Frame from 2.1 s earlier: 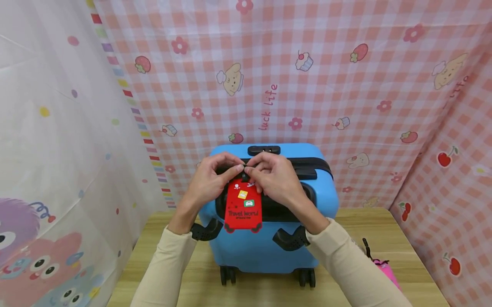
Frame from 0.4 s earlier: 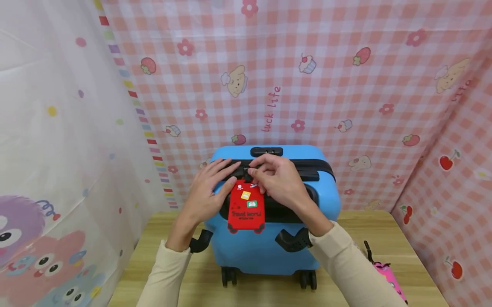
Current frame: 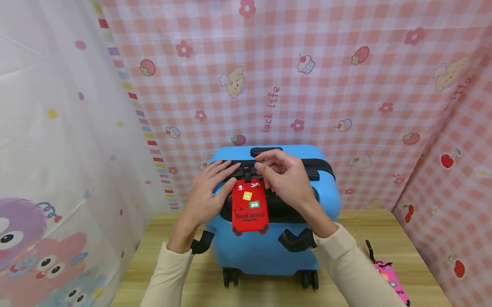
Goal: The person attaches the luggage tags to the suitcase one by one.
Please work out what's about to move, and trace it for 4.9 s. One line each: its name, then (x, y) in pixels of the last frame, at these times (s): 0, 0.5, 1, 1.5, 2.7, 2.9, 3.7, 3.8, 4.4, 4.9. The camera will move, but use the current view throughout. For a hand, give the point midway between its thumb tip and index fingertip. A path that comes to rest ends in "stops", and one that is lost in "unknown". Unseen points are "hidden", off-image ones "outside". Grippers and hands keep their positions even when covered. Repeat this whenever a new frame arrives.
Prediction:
pink luggage tag: (392, 282) (392, 282) (392, 282) (392, 282) (392, 282) (392, 282) (383, 281) (383, 281) (380, 282) (378, 282)
right hand: (254, 164) (290, 175) (334, 182) (359, 200) (377, 257) (377, 260) (372, 258) (373, 259) (372, 261) (369, 262)

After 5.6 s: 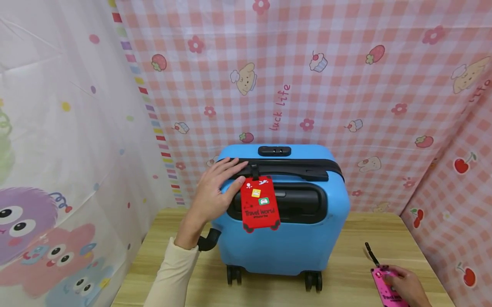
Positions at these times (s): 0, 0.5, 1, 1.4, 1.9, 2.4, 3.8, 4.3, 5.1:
pink luggage tag: (390, 287) (386, 286) (383, 284) (379, 273) (371, 261) (369, 247) (359, 223) (340, 227) (327, 235)
right hand: (375, 267) (370, 262) (369, 259) (370, 250) (365, 237) (362, 223) (354, 191) (335, 194) (317, 201)

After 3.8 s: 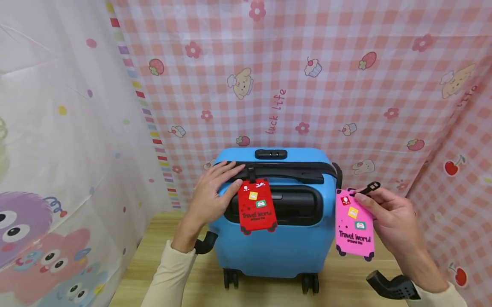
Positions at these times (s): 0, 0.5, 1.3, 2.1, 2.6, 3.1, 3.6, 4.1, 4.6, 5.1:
pink luggage tag: (354, 224) (336, 229) (323, 236) (313, 230) (306, 222) (302, 214) (299, 212) (297, 212) (296, 212) (292, 208)
right hand: (349, 192) (331, 196) (312, 203) (302, 197) (296, 190) (291, 183) (289, 182) stops

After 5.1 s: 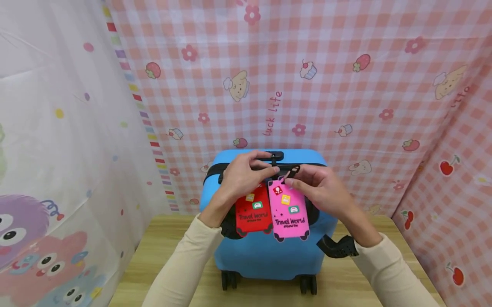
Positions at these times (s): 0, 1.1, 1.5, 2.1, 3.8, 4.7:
right hand: (283, 182) (277, 180) (279, 180) (282, 177) (279, 166) (278, 168)

